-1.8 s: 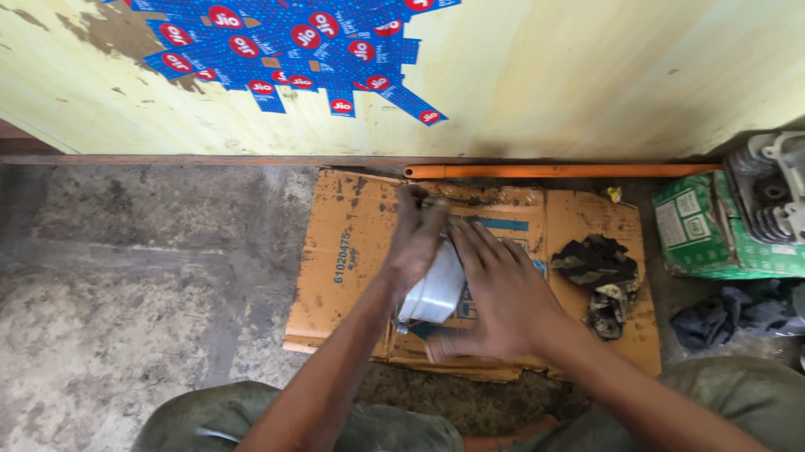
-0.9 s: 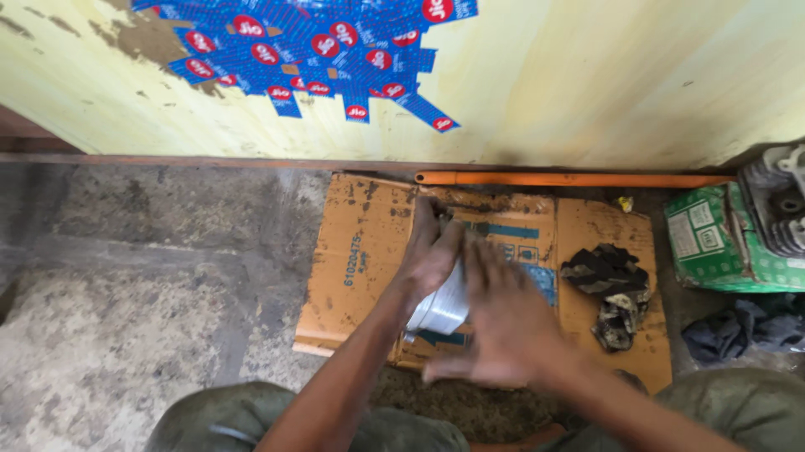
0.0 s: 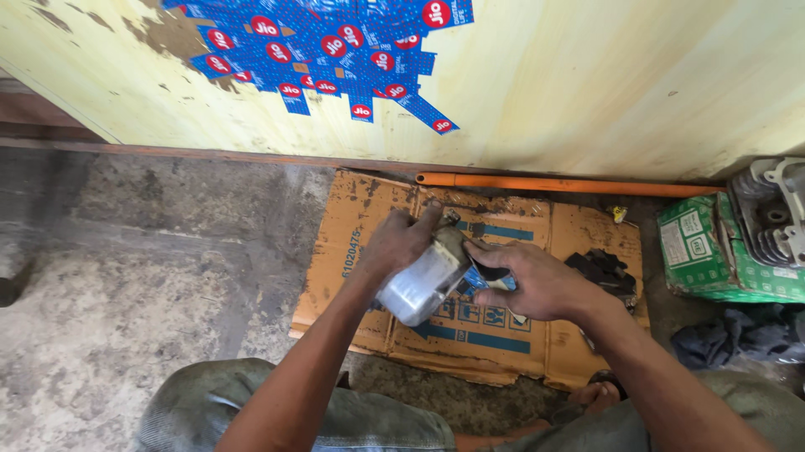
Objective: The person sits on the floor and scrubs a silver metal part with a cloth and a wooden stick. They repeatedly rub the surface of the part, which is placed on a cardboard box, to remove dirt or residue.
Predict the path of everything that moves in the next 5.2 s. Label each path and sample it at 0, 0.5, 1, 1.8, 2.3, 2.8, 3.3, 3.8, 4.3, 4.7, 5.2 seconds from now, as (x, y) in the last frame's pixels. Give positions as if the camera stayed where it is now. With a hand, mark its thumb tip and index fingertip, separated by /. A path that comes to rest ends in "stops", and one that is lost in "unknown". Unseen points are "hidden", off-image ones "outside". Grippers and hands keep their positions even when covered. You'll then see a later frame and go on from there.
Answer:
silver metal engine cover: (425, 276) (439, 248) (434, 254) (441, 246) (441, 245) (443, 243) (448, 242) (444, 239) (448, 241) (451, 238) (463, 230)
small dark scrubbing cloth: (493, 270) (523, 208) (460, 244) hidden hidden hidden (495, 215) (456, 242) (458, 240) (475, 217) (518, 217)
left hand: (435, 206)/(426, 241) (415, 212)/(421, 236) (427, 212)/(435, 244) (421, 207)/(425, 241) (420, 208)/(421, 240) (419, 203)/(421, 232) (425, 202)/(428, 237) (434, 197)/(437, 224) (437, 191)/(438, 215) (432, 190)/(437, 219) (438, 193)/(451, 230)
right hand: (475, 301)/(466, 243) (509, 221)/(517, 206) (478, 261)/(454, 241) (497, 252)/(467, 237) (493, 263)/(461, 242) (485, 272)/(455, 245) (518, 227)/(487, 211) (475, 285)/(445, 274) (481, 274)/(453, 259) (481, 245)/(475, 229) (513, 208)/(505, 205)

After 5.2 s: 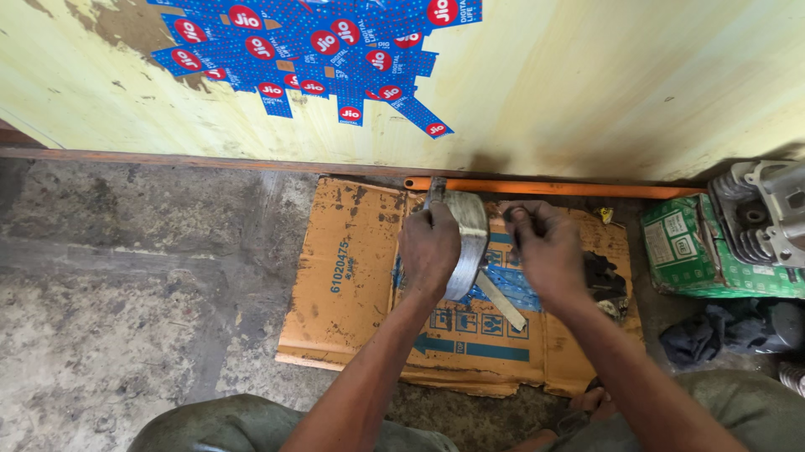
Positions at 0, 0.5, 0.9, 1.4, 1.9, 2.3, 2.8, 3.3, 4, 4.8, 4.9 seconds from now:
silver metal engine cover: (464, 241) (468, 237) (466, 236) (470, 249) (471, 240) (468, 244) (467, 238) (468, 243) (463, 249) (448, 274) (454, 274)
small dark scrubbing cloth: (518, 225) (489, 233) (489, 231) (480, 211) (528, 221) (483, 222) (495, 232) (489, 246) (536, 210) (525, 223) (508, 241)
left hand: (437, 203)/(450, 241) (444, 203)/(454, 233) (449, 208)/(451, 222) (450, 219)/(460, 238) (445, 209)/(453, 229) (446, 215)/(454, 235) (452, 219)/(462, 234) (452, 221)/(458, 240) (439, 227)/(445, 250) (421, 247)/(425, 245) (428, 256)/(431, 246)
right hand: (514, 216)/(504, 212) (479, 224)/(503, 229) (475, 214)/(496, 232) (477, 191)/(498, 212) (510, 208)/(521, 215) (475, 207)/(494, 226) (471, 214)/(492, 230) (474, 230)/(496, 245) (533, 196)/(548, 210) (525, 215)/(539, 208) (498, 223)/(501, 213)

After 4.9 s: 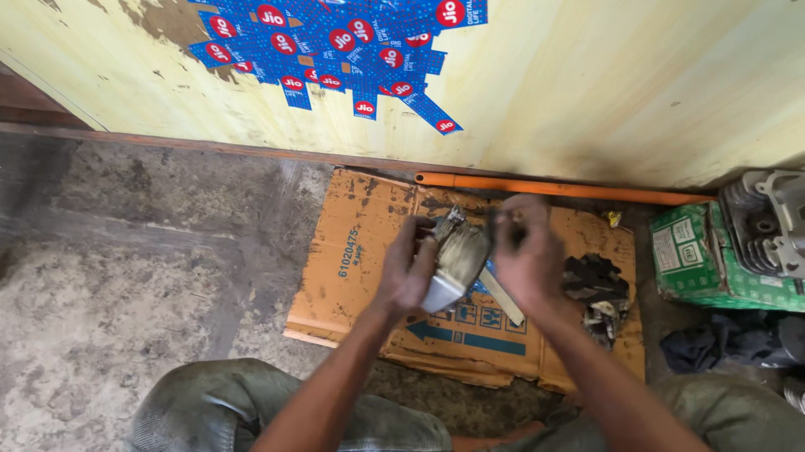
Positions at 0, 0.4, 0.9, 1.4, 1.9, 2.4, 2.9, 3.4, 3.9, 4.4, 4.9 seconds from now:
small dark scrubbing cloth: (506, 231) (486, 248) hidden hidden hidden hidden (465, 279) hidden hidden hidden hidden
left hand: (430, 242)/(434, 234) (467, 320)/(455, 210) (460, 316)/(451, 211) (448, 323)/(445, 212) (446, 321)/(443, 211) (444, 319)/(442, 212) (448, 320)/(442, 213) (450, 322)/(444, 212) (450, 322)/(442, 214) stops
right hand: (497, 213)/(500, 204) (481, 252)/(485, 230) (490, 337)/(484, 243) (491, 336)/(472, 234) (480, 365)/(469, 262) (477, 332)/(465, 240) (485, 358)/(467, 260) (481, 335)/(469, 237) (481, 343)/(468, 251) (475, 341)/(470, 252) (484, 317)/(475, 258)

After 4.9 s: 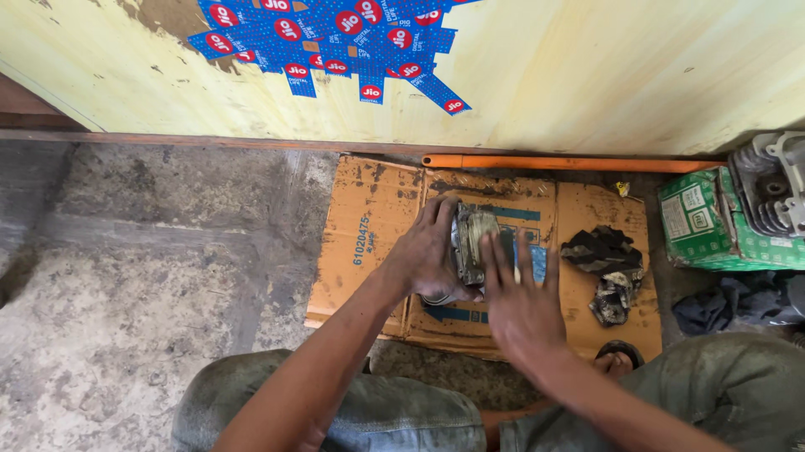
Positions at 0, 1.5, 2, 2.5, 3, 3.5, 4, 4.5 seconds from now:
right hand: (500, 297)/(490, 238) (504, 298)/(485, 235) (514, 309)/(481, 222) (517, 320)/(487, 225) (503, 299)/(477, 209) (518, 324)/(478, 235) (495, 306)/(474, 208) (514, 318)/(475, 229)

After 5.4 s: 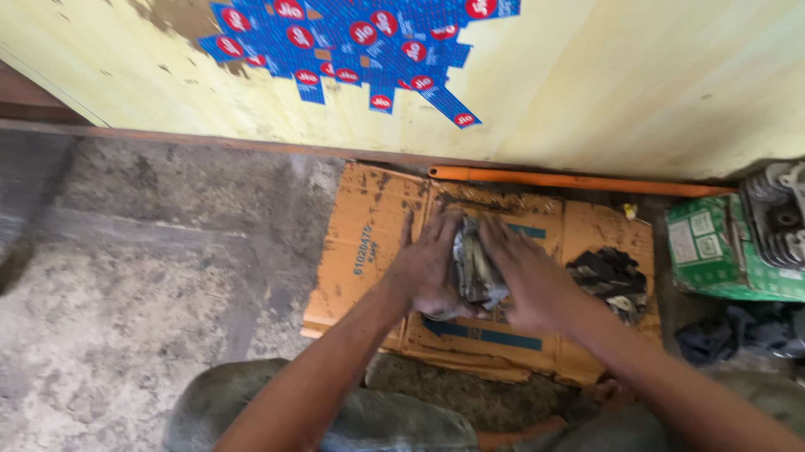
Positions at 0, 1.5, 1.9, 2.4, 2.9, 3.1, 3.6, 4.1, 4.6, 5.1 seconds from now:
right hand: (509, 304)/(480, 214) (505, 296)/(492, 204) (503, 311)/(490, 213) (525, 348)/(496, 254) (508, 306)/(487, 217) (527, 352)/(487, 248) (503, 304)/(498, 215) (527, 317)/(489, 229) (531, 330)/(488, 243) (506, 299)/(495, 223)

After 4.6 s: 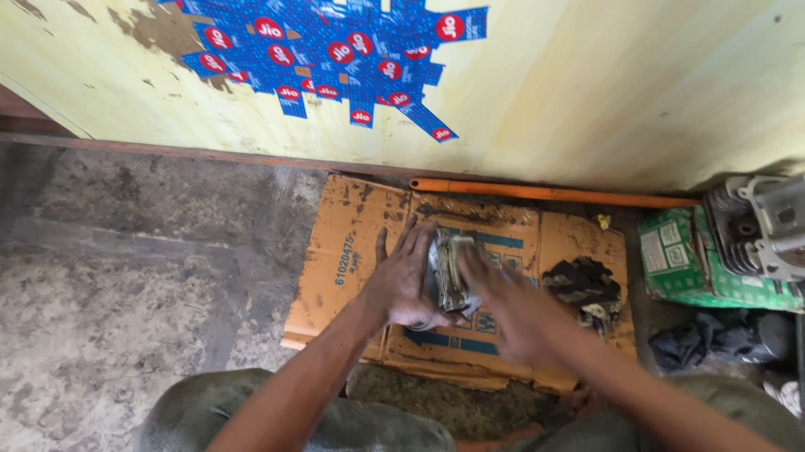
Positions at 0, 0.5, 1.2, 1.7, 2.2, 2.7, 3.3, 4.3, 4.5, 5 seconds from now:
silver metal engine cover: (450, 272) (451, 272) (453, 274) (455, 272) (458, 274) (447, 261) (431, 275) (414, 289) (415, 291) (427, 293)
small dark scrubbing cloth: hidden hidden hidden (482, 226) (475, 240) (531, 237) (500, 226) (458, 265) (442, 259) (446, 259)
left hand: (453, 332)/(430, 222) (453, 333)/(430, 223) (455, 335)/(428, 226) (456, 331)/(430, 224) (457, 334)/(434, 223) (452, 311)/(427, 207) (418, 243)/(424, 204) (413, 225)/(415, 245) (415, 220)/(416, 250) (448, 233)/(431, 242)
right hand: (505, 337)/(461, 254) (480, 308)/(467, 234) (458, 274)/(461, 215) (467, 299)/(463, 222) (494, 314)/(475, 235) (540, 250)/(532, 236) (511, 233)/(505, 216) (459, 274)/(449, 263) (444, 266)/(436, 258) (462, 284)/(449, 273)

